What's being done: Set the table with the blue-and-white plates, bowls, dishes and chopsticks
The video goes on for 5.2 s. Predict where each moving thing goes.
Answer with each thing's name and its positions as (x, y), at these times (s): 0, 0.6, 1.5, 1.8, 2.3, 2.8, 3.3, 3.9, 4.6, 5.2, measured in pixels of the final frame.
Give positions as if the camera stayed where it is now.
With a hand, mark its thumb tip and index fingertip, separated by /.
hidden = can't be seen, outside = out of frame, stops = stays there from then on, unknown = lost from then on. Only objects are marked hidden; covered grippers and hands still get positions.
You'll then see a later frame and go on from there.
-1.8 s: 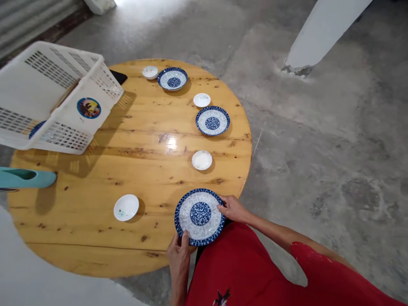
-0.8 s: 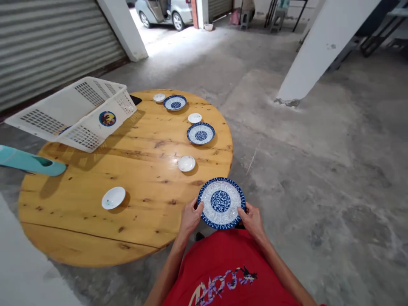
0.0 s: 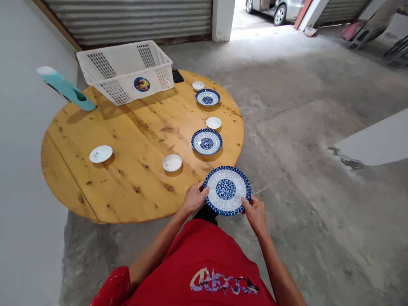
blue-and-white plate: (226, 190) (210, 142) (206, 140) (206, 142) (205, 142) (224, 146) (278, 129) (266, 108) (222, 88) (207, 93)
left hand: (208, 188)/(207, 193) (196, 145)/(196, 150) (193, 144)/(191, 146) (194, 145)/(189, 146) (194, 144)/(195, 149) (212, 147)/(213, 152) (263, 132)/(263, 136) (255, 111)/(254, 115) (215, 93)/(217, 98) (204, 100)/(205, 104)
right hand: (242, 198)/(241, 203) (223, 143)/(226, 147) (218, 141)/(224, 143) (219, 142)/(224, 143) (216, 141)/(218, 145) (237, 145)/(239, 150) (290, 128)/(290, 134) (276, 105)/(277, 111) (229, 82)/(232, 86) (212, 87)/(216, 88)

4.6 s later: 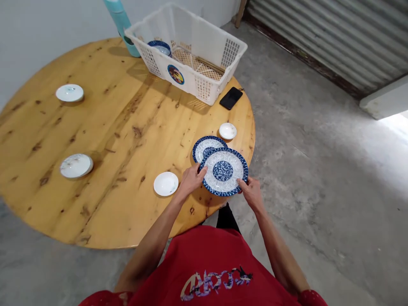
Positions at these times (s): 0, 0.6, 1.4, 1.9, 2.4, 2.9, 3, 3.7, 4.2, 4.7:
blue-and-white plate: (223, 172) (214, 153) (211, 152) (211, 154) (214, 156) (225, 165) (229, 165) (242, 166) (285, 131) (278, 99)
left hand: (206, 168)/(203, 174) (197, 155)/(196, 160) (196, 155)/(190, 158) (198, 154)/(194, 157) (204, 154)/(203, 156) (219, 163)/(213, 167) (223, 163)/(217, 168) (233, 165)/(226, 168) (279, 131)/(271, 135) (270, 100)/(262, 107)
right hand: (238, 179)/(240, 186) (228, 154)/(233, 159) (226, 153)/(231, 153) (224, 150)/(228, 154) (226, 156)/(225, 159) (239, 161)/(239, 164) (244, 161)/(244, 163) (260, 165)/(261, 169) (300, 128)/(297, 134) (291, 92)/(287, 101)

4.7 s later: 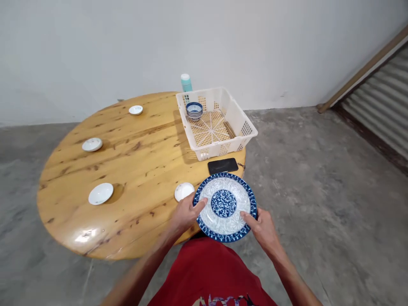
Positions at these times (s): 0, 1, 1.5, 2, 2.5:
blue-and-white plate: (224, 206) (209, 124) (208, 138) (208, 143) (208, 144)
left hand: (207, 200)/(205, 201) (203, 116)/(201, 119) (202, 133)/(201, 135) (201, 142)/(198, 143) (201, 143)/(198, 145)
right hand: (242, 212)/(242, 217) (223, 118)/(223, 117) (220, 132)/(221, 130) (219, 137)/(220, 134) (219, 138)/(219, 136)

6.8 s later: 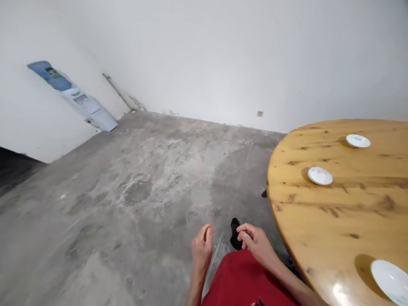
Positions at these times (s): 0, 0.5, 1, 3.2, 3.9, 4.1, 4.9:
small white dish: (358, 141) (358, 141) (358, 141) hidden (320, 173) (319, 175) (301, 172)
left hand: (210, 231)/(213, 229) (191, 187)/(191, 193) unknown
right hand: (242, 235)/(237, 236) (229, 172)/(225, 173) (242, 158)/(240, 156) (314, 173)/(311, 174) (316, 175)/(312, 174) (312, 176)/(311, 175) (293, 177)/(292, 176)

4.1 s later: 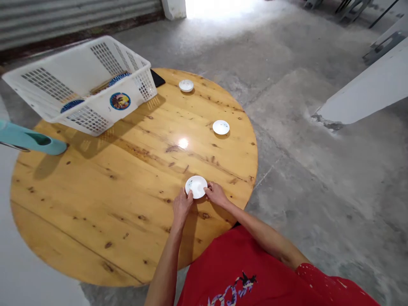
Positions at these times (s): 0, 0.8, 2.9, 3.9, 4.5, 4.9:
small white dish: (196, 187) (217, 196) (253, 124) (220, 126) (224, 114) (235, 84)
left hand: (189, 191)/(188, 192) (212, 200)/(211, 202) (250, 131)/(248, 133) (219, 131)/(211, 134) (223, 117)/(220, 120) (233, 87)/(230, 90)
right hand: (205, 189)/(204, 190) (225, 196)/(224, 197) unknown

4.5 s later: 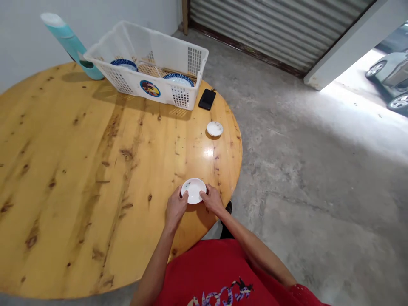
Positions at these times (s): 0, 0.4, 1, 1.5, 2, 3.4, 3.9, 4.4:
small white dish: (194, 190) (246, 181) (243, 143) (219, 125) (213, 127) (235, 135) (261, 115) (261, 103)
left hand: (186, 192)/(188, 189) (241, 181)/(240, 178) (238, 144)/(237, 143) (215, 128)/(210, 126) (210, 129)/(205, 129) (235, 133)/(233, 136) (262, 114)/(257, 118) (262, 101)/(258, 106)
right hand: (202, 193)/(201, 193) (253, 182)/(249, 181) (250, 144)/(245, 145) (225, 124)/(221, 124) (219, 123)/(214, 122) (240, 133)/(239, 136) (266, 113)/(261, 113) (265, 101)/(260, 105)

